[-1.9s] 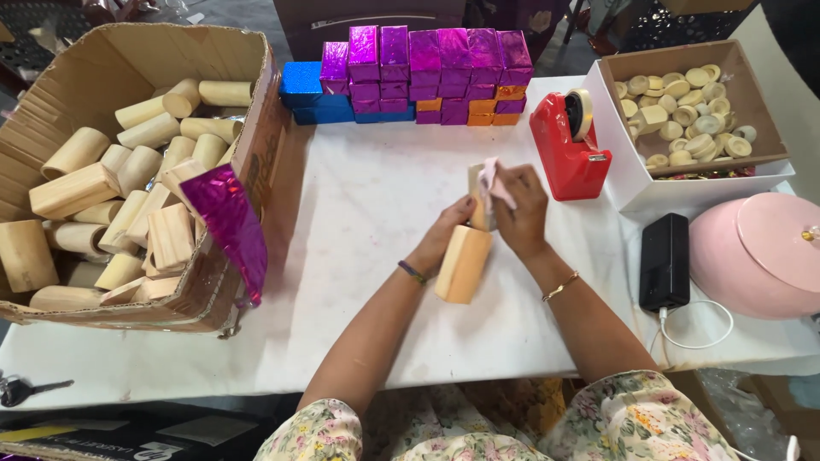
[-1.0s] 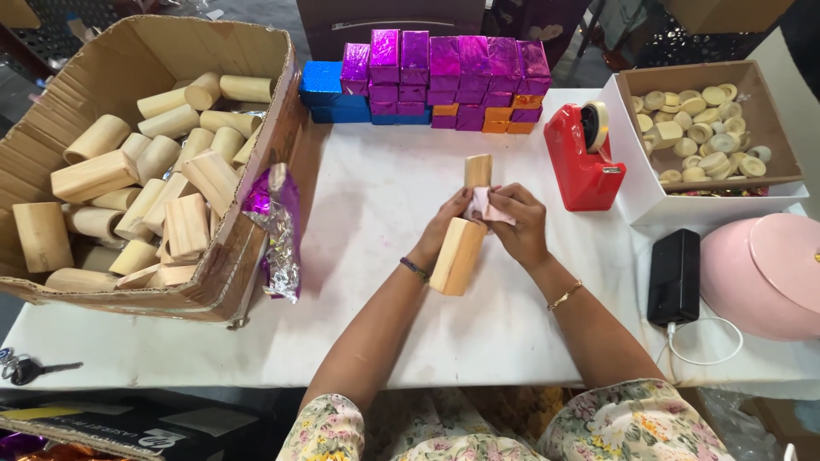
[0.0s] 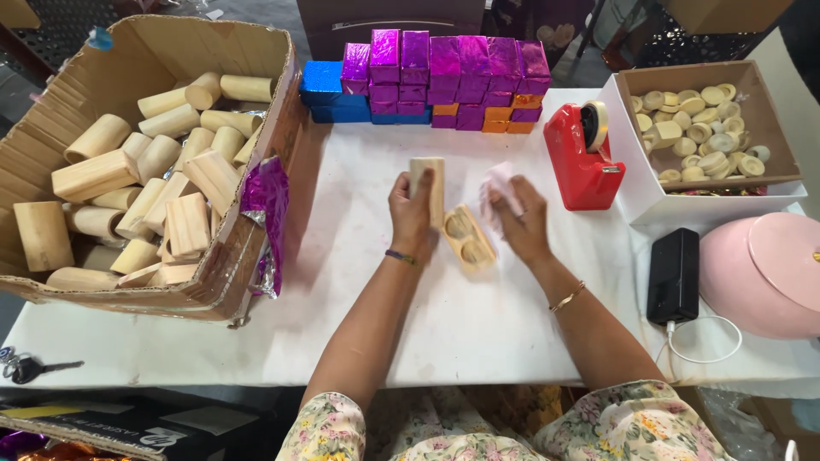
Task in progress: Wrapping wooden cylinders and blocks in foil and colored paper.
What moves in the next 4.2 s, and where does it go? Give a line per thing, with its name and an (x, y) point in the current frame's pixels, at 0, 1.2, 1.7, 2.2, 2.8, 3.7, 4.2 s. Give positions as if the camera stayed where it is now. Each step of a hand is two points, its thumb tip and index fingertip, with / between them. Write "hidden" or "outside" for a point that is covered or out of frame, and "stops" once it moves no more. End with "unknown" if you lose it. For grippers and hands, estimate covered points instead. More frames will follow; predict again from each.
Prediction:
rounded wooden box lid: (428, 188) (459, 165) (463, 169) (486, 188) (485, 183) (393, 144) (485, 186)
wooden box base with two round holes: (469, 239) (454, 244) (455, 242) (466, 219) (466, 216) (426, 212) (461, 220)
pale pink cloth: (500, 192) (474, 221) (486, 233) hidden hidden (455, 224) hidden
left hand: (429, 171)/(429, 181) (468, 195)/(476, 188) (482, 204)/(476, 183) (489, 220)/(480, 181) (492, 218)/(480, 177) (414, 167)/(420, 153) (482, 216)/(469, 194)
right hand: (498, 192)/(499, 183) (477, 228)/(467, 220) (470, 225)/(474, 224) (479, 224)/(473, 216) (479, 224)/(473, 221) (472, 233)/(463, 217) (461, 241)/(456, 238)

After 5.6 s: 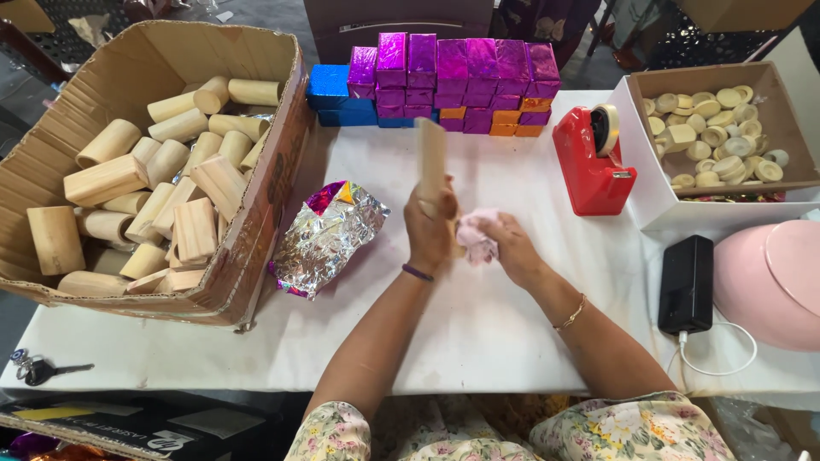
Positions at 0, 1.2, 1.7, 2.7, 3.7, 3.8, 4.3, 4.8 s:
rounded wooden box lid: (430, 161) (485, 178) (465, 165) (449, 170) (488, 174) (500, 175) (445, 177) (431, 180)
wooden box base with two round holes: (451, 233) (470, 244) (464, 231) (448, 240) (469, 233) (477, 221) (488, 216) (476, 223)
pale pink cloth: (478, 236) (491, 238) (495, 212) (462, 248) (495, 220) (501, 215) (531, 192) (524, 195)
left hand: (451, 193)/(450, 184) (498, 207)/(482, 214) (478, 196)/(468, 194) (454, 185)/(459, 196) (493, 209)/(484, 196) (506, 220)/(485, 198) (466, 196)/(443, 176) (470, 210)/(464, 177)
right hand: (475, 223)/(464, 226) (492, 234)/(488, 228) (486, 219)/(482, 220) (469, 250)/(463, 244) (482, 229)/(486, 221) (489, 223)/(489, 216) (525, 195)/(533, 186) (528, 192)/(520, 188)

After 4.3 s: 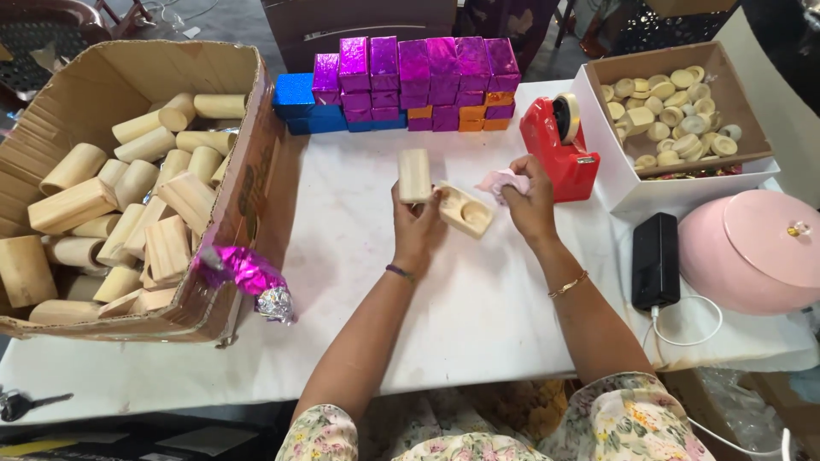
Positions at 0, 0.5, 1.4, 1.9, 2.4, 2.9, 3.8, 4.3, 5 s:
pale pink cloth: (504, 184) (498, 188) (616, 110) (676, 71) (628, 93) (633, 87) (509, 208) (452, 179) (375, 193)
small round wooden cup: hidden hidden hidden (668, 65) (650, 71) (632, 78) (491, 202) hidden hidden
left hand: (440, 193)/(416, 175) (446, 207)/(437, 174) (476, 229)/(467, 195) (475, 227)/(466, 193) (475, 226)/(466, 192) (476, 227)/(468, 193) (456, 209)/(454, 187) (423, 181)/(423, 168) (350, 175)/(360, 161)
right hand: (498, 188)/(506, 179) (501, 185)/(493, 182) (651, 86)/(644, 70) (646, 74)/(673, 56) (630, 93)/(634, 78) (627, 85)/(636, 67) (485, 225)/(494, 196) (429, 200)/(437, 156) (368, 203)/(368, 186)

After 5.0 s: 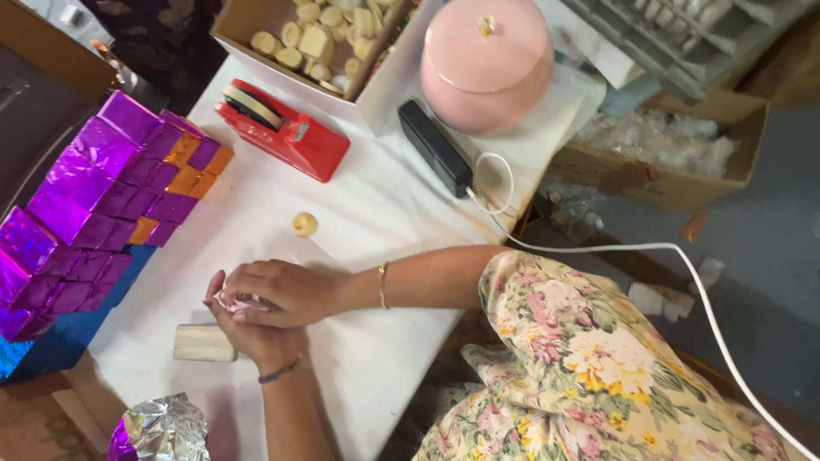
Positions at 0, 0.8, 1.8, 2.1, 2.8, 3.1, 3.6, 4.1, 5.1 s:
pale pink cloth: (243, 303) (361, 255) (368, 278) (365, 285) (369, 274) (366, 266) (369, 274) (371, 270) (420, 231)
small round wooden cup: hidden hidden hidden (333, 278) (339, 262) (341, 255) (339, 268) (334, 270) (324, 273)
small round wooden cup: (305, 224) (305, 224) (305, 224) (305, 224) (305, 224) (305, 224) (305, 224) (340, 240) (376, 257)
left hand: (214, 291)/(223, 269) (326, 248)/(328, 222) (308, 263)/(332, 229) (310, 257)/(327, 232) (335, 259)/(336, 231) (336, 249)/(356, 227) (323, 253)/(341, 222) (335, 260)/(330, 230) (317, 258)/(308, 243)
right hand: (240, 317)/(232, 300) (349, 259)/(335, 250) (354, 286)/(345, 279) (352, 288)/(348, 277) (354, 272)/(345, 265) (367, 264)/(352, 257) (359, 270)/(349, 261) (360, 270)/(351, 259) (407, 250)/(413, 224)

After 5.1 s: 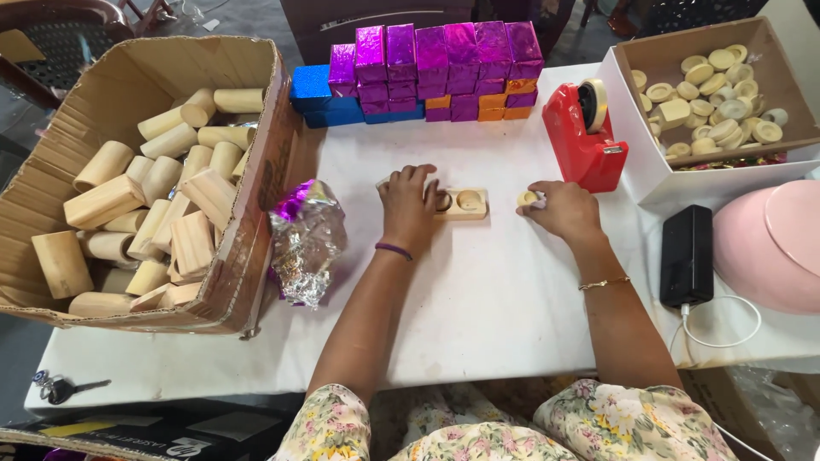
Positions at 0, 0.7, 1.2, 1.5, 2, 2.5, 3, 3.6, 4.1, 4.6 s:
pale pink cloth: (538, 201) (542, 199) (546, 189) (503, 215) (473, 212) (505, 231) (487, 215) (484, 224) (488, 222) (492, 220)
small round wooden cup: (527, 199) (524, 200) (526, 189) (480, 201) hidden hidden hidden hidden hidden hidden
left hand: (436, 184)/(433, 166) (448, 200)/(446, 198) (451, 185)/(446, 184) (466, 173)/(484, 189) (454, 182)/(470, 175) (498, 213)/(496, 186) (475, 204)/(474, 163) (493, 219)/(485, 169) (498, 226)/(490, 178) (465, 198)/(476, 168)
right hand: (517, 214)/(533, 192) (515, 213)/(529, 192) (517, 200)/(533, 177) (475, 218)/(479, 185) (478, 220)/(465, 199) (494, 214)/(492, 212) (477, 225)/(463, 214) (472, 225)/(460, 214) (481, 228)/(470, 204) (477, 225)/(466, 208)

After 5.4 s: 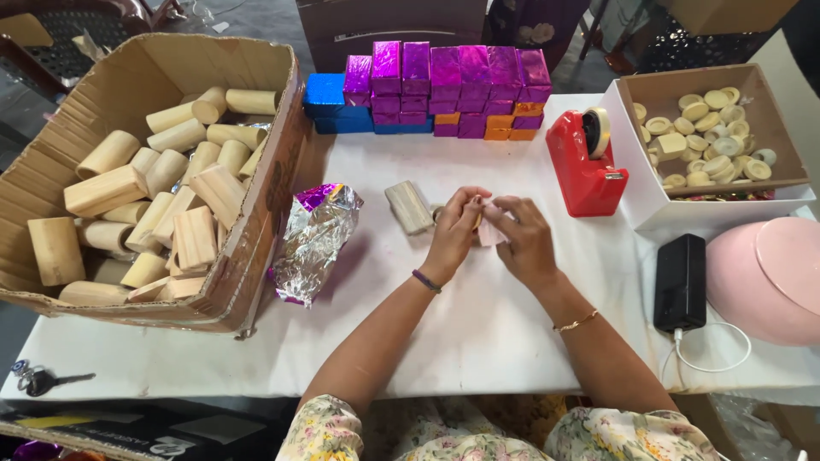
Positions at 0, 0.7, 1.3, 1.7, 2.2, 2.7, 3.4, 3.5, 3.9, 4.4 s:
rounded wooden box lid: (409, 207) (409, 207) (409, 207) (380, 182) (426, 184) (462, 218) (450, 220) (450, 220) (450, 220) (509, 197)
wooden box base with two round holes: (445, 215) (445, 215) (445, 215) (442, 224) (452, 218) (463, 230) (452, 234) (452, 234) (452, 234) (506, 208)
pale pink cloth: (491, 225) (527, 220) (558, 216) stops
purple and silver foil sheet: (315, 239) (315, 239) (315, 239) (315, 239) (315, 239) (315, 239) (315, 239) (315, 239) (351, 205) (434, 212)
left hand: (475, 201)/(484, 191) (478, 209)/(485, 199) (447, 185)/(429, 158) (409, 158)/(384, 146) (437, 208)/(425, 164) (463, 243)/(459, 207) (467, 214)/(453, 156) (435, 226)/(402, 173) (382, 203)/(384, 193) (426, 258)/(431, 251)
right hand: (504, 233)/(487, 207) (528, 199)/(535, 181) (472, 225)/(472, 202) (473, 236)/(470, 209) (470, 240)/(492, 177) (474, 237)/(477, 203) (472, 237)/(490, 172) (478, 247)/(497, 172) (459, 239)/(477, 175) (509, 204)/(524, 173)

